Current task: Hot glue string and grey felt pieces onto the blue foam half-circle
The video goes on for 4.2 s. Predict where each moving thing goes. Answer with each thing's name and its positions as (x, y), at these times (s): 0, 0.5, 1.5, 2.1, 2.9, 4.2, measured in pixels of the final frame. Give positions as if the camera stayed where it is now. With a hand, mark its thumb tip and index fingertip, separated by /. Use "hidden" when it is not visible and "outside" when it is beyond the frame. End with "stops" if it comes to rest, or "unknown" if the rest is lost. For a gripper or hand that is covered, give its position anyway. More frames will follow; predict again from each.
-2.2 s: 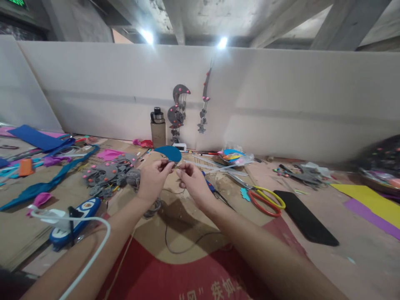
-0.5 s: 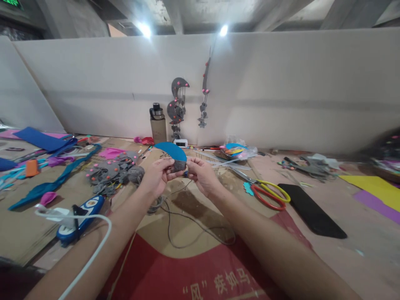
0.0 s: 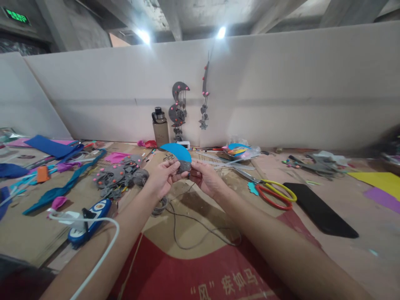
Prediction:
blue foam half-circle: (177, 153) (177, 154) (192, 158) (189, 155) (172, 152) (180, 157)
blue hot glue gun: (216, 182) (216, 182) (216, 182) (216, 182) (208, 164) (194, 164)
left hand: (180, 163)/(179, 162) (179, 162)/(177, 163) (185, 167)/(184, 168) (180, 163)/(179, 163) (166, 159)/(166, 158) (176, 163)/(174, 165)
right hand: (191, 163)/(193, 166) (189, 164)/(191, 166) (187, 168)/(184, 167) (186, 170)/(186, 171) (207, 172)/(208, 171) (193, 173)/(191, 167)

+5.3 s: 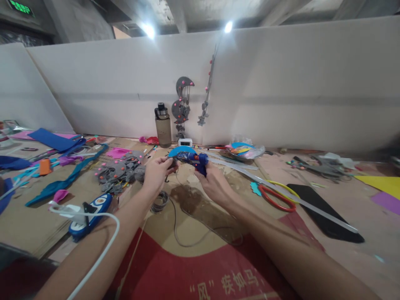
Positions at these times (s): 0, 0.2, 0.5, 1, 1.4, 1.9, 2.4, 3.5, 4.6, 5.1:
blue foam half-circle: (181, 152) (181, 152) (179, 151) (176, 148) (183, 151) (191, 155) (194, 158) stops
blue hot glue gun: (198, 161) (199, 161) (200, 160) (202, 165) (203, 169) hidden hidden hidden hidden hidden

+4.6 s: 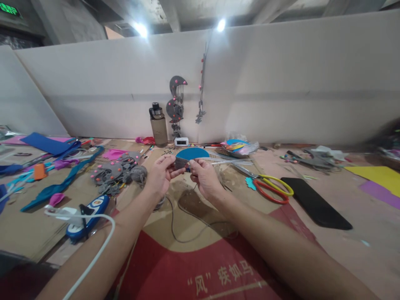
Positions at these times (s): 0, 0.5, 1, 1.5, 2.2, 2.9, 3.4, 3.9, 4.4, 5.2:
blue foam half-circle: (191, 155) (190, 155) (192, 155) (171, 155) (174, 153) (160, 150) stops
blue hot glue gun: hidden hidden hidden (216, 179) (206, 173) (199, 169) (204, 151) (191, 159) stops
left hand: (176, 157)/(175, 159) (175, 158)/(175, 159) (188, 168)/(182, 164) (183, 162)/(179, 163) (181, 160)/(178, 161) (171, 157)/(165, 159) stops
right hand: (189, 160)/(191, 163) (189, 161)/(190, 163) (189, 161)/(188, 164) (189, 164)/(189, 165) (190, 164)/(190, 166) (203, 176)/(205, 173) (201, 164)/(201, 155) (188, 170)/(187, 167) (188, 171)/(187, 169) (190, 170)/(189, 166)

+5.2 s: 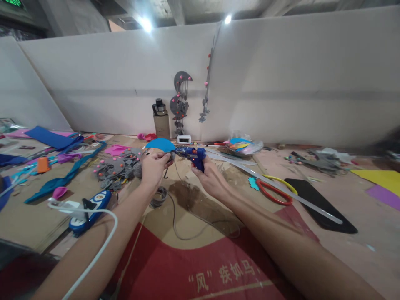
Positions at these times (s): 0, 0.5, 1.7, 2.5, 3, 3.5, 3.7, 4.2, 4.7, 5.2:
blue foam half-circle: (161, 145) (162, 145) (177, 149) (180, 150) (179, 152) (179, 151) (181, 151) (184, 151) (190, 152) (196, 154)
left hand: (173, 153)/(169, 156) (174, 152)/(168, 156) (184, 157)/(180, 159) (185, 157)/(182, 159) (180, 159)/(181, 159) (182, 159)/(181, 160) (183, 158)/(181, 159) (185, 158)/(183, 159) (192, 165)/(189, 163) (184, 160)/(181, 158)
right hand: (193, 167)/(192, 163) (198, 164)/(199, 160) (195, 157)/(195, 160) (196, 156)/(195, 159) (192, 160)/(194, 163) (194, 160)/(196, 162) (196, 160)/(198, 161) (196, 159)/(199, 161) (192, 161)/(189, 164) (190, 165)/(190, 166)

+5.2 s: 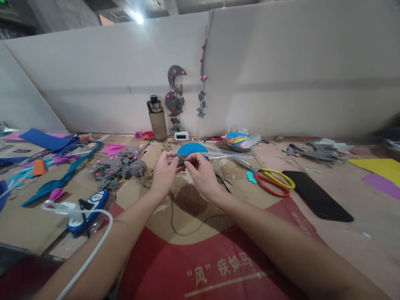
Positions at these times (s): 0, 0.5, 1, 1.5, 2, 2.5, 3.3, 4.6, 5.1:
blue foam half-circle: (191, 150) (193, 150) (191, 151) (192, 150) (194, 149) (192, 149) (195, 149) (176, 150) (178, 151)
right hand: (186, 162)/(186, 162) (189, 159)/(189, 162) (189, 157)/(190, 161) (191, 156)/(190, 160) (191, 156)/(192, 159) (190, 156)/(191, 159) (192, 155)/(195, 158) (189, 160)/(189, 161) (190, 158)/(190, 160)

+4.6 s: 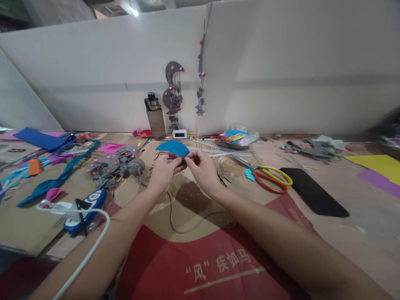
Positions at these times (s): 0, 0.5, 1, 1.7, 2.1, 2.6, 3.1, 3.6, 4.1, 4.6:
blue foam half-circle: (174, 148) (176, 149) (177, 148) (180, 150) (179, 149) (175, 148) (175, 148) (177, 147) (177, 147) (184, 149)
right hand: (187, 158)/(187, 159) (188, 156)/(189, 158) (189, 155)/(189, 158) (187, 158)/(187, 160) (187, 158)/(187, 160) (191, 156)/(191, 158) (193, 155)/(190, 155) (194, 153)/(192, 157) (190, 155)/(191, 158) (188, 156)/(188, 160)

